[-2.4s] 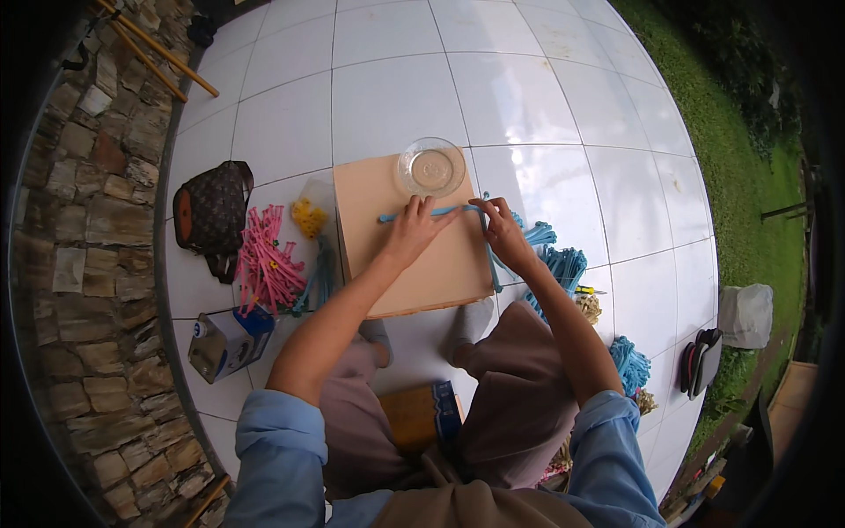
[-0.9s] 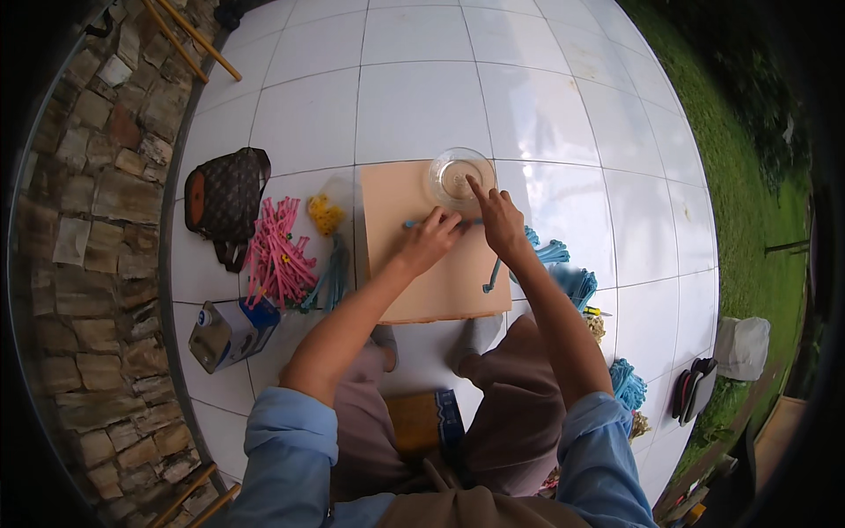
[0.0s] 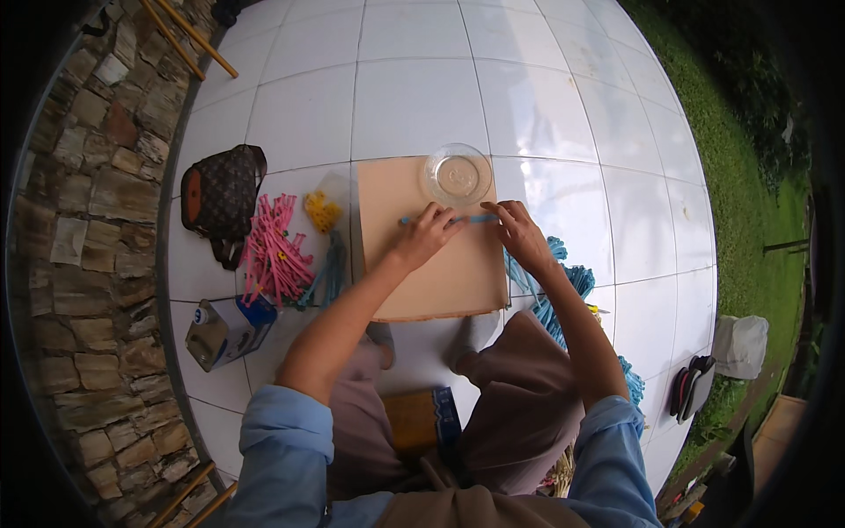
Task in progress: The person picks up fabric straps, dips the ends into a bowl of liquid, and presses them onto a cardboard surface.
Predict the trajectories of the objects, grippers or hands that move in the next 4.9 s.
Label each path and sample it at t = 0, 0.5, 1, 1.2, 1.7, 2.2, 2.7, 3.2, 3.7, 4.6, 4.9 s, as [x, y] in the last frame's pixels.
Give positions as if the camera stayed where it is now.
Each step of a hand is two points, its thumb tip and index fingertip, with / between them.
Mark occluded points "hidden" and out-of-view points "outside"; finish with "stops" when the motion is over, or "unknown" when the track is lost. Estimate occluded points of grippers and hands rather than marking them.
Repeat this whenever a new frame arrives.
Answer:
light blue V-shaped strap: [491, 219] [493, 219] [494, 219] [493, 219] [489, 218] [484, 220] [484, 221] [493, 219] [494, 219] [506, 231] [382, 274]
right hand: [503, 226]/[487, 200] [501, 237]/[481, 218] [499, 237]/[482, 218] [500, 236]/[484, 216] [502, 219]/[477, 185] [497, 211]/[469, 173] [495, 213]/[472, 175] [501, 233]/[484, 217] [499, 233]/[481, 220] [528, 233]/[538, 217] [405, 266]/[417, 210]

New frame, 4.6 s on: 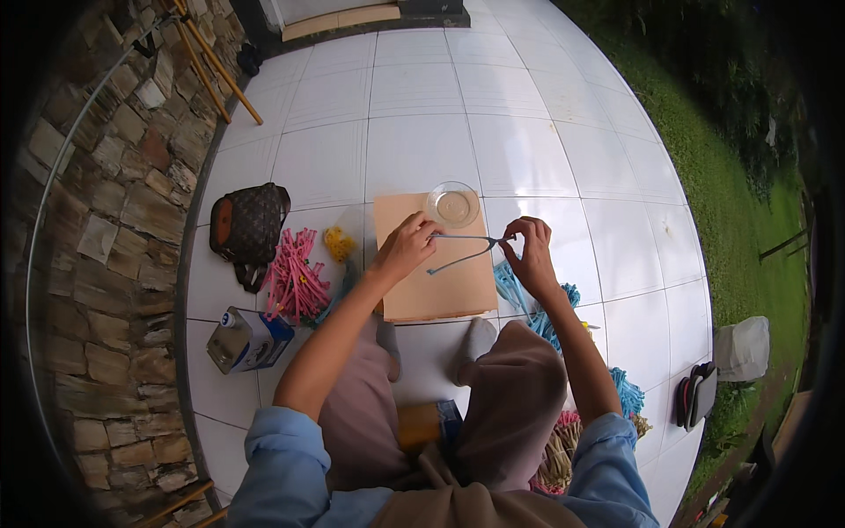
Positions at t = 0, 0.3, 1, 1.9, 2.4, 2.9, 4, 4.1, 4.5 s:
light blue V-shaped strap: [488, 240] [398, 242] [354, 283] hidden hidden hidden hidden hidden hidden
light blue V-shaped strap: hidden hidden hidden hidden hidden [518, 311] [570, 246] [560, 235] [515, 239]
light blue V-shaped strap: hidden hidden hidden hidden hidden hidden [568, 293] [575, 293] [533, 292]
left hand: [430, 241]/[437, 232] [353, 263]/[350, 231] [351, 284]/[349, 282] [377, 273]/[382, 267] [508, 279]/[513, 274] [512, 308]/[517, 301] [581, 257]/[583, 256] [570, 244]/[582, 244] [520, 244]/[522, 224]
right hand: [506, 241]/[512, 227] [413, 237]/[421, 198] [359, 279]/[364, 264] [477, 263]/[475, 258] [515, 295]/[515, 281] [525, 322]/[527, 312] [632, 248]/[625, 237] [609, 258]/[606, 243] [531, 292]/[541, 248]

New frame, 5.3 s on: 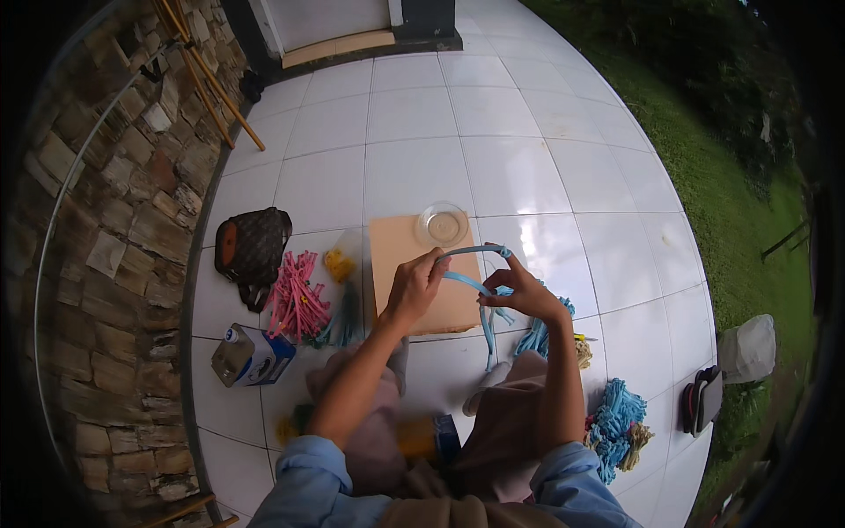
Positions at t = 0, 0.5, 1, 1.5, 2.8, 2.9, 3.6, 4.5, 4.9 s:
light blue V-shaped strap: [456, 252] [448, 263] [434, 263] [405, 243] [377, 244] [385, 244] [451, 256] [487, 249] [492, 261]
light blue V-shaped strap: [487, 317] [487, 285] [507, 296] [553, 291] [410, 296] [399, 292] stops
left hand: [445, 260]/[439, 265] [432, 250]/[416, 260] [425, 235]/[423, 275] [403, 223]/[396, 254] [361, 227]/[372, 208] [372, 225]/[391, 210] [393, 213]/[404, 199] [410, 227]/[403, 203] [402, 252]/[405, 243]
right hand: [479, 302]/[484, 245] [485, 284]/[510, 219] [511, 258]/[541, 212] [543, 246]/[557, 224] [420, 232]/[427, 218] [418, 232]/[432, 207] [476, 268]/[472, 228] [497, 254]/[516, 221] [497, 264]/[519, 221]

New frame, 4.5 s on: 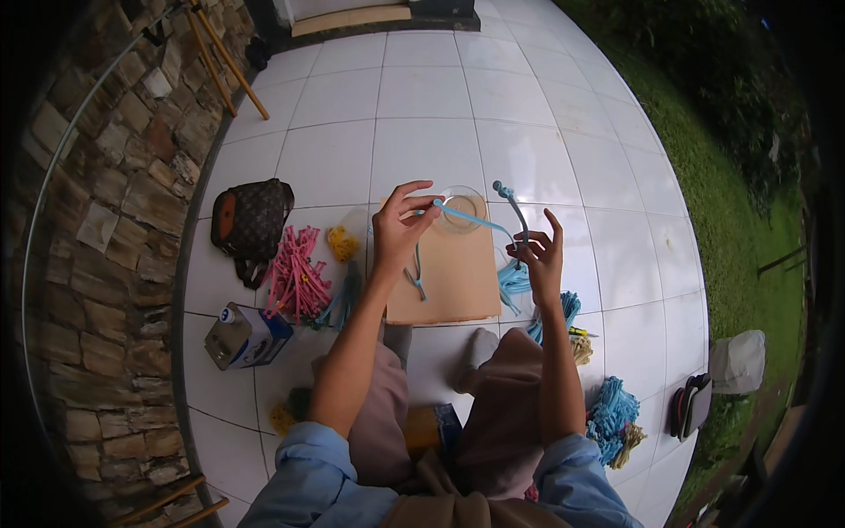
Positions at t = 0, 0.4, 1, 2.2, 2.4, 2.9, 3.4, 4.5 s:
light blue V-shaped strap: [514, 240] [515, 252] [497, 260] [497, 257] stops
left hand: [436, 211]/[430, 184] [422, 236]/[426, 227] [473, 263]/[468, 250] [464, 262]/[463, 258] [463, 264]/[462, 259] [457, 266]/[476, 256] [455, 266]/[474, 257] [453, 267]/[469, 259]
right hand: [520, 246]/[542, 213] [520, 255]/[543, 212] [499, 266]/[517, 216] [499, 253]/[522, 215] [498, 249]/[519, 209] [497, 252]/[518, 210] stops

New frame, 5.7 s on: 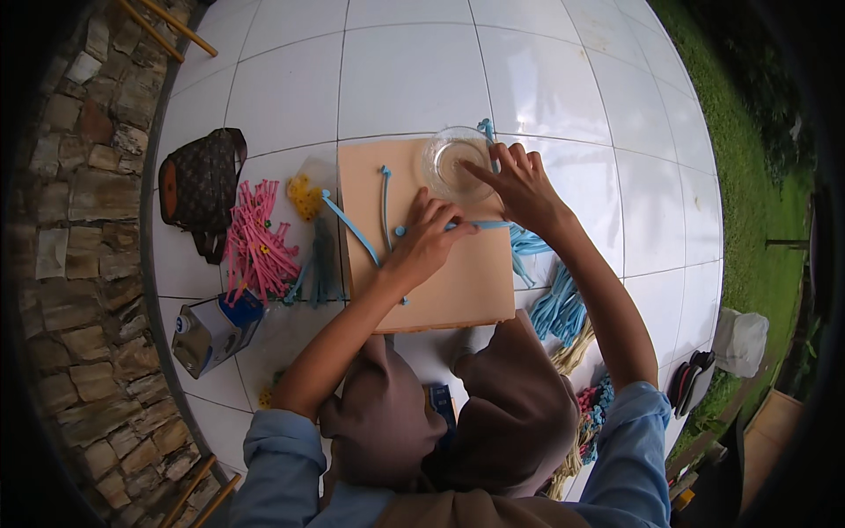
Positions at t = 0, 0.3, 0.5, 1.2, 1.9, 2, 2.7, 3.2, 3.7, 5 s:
left hand: [450, 234]/[474, 228] [452, 233]/[472, 229] [453, 233]/[472, 228] [455, 234]/[472, 230] [453, 231]/[472, 228] [453, 231]/[472, 228] [455, 232]/[471, 228] [456, 234]/[467, 230] [460, 234]/[465, 229] [445, 223]/[452, 218]
right hand: [504, 195]/[468, 161] [503, 195]/[467, 169] [498, 197]/[460, 159] [506, 203]/[483, 172] [503, 209]/[484, 178] [506, 210]/[489, 176] [502, 208]/[480, 184] [514, 233]/[495, 214] [505, 244]/[491, 226] [511, 222]/[529, 205]

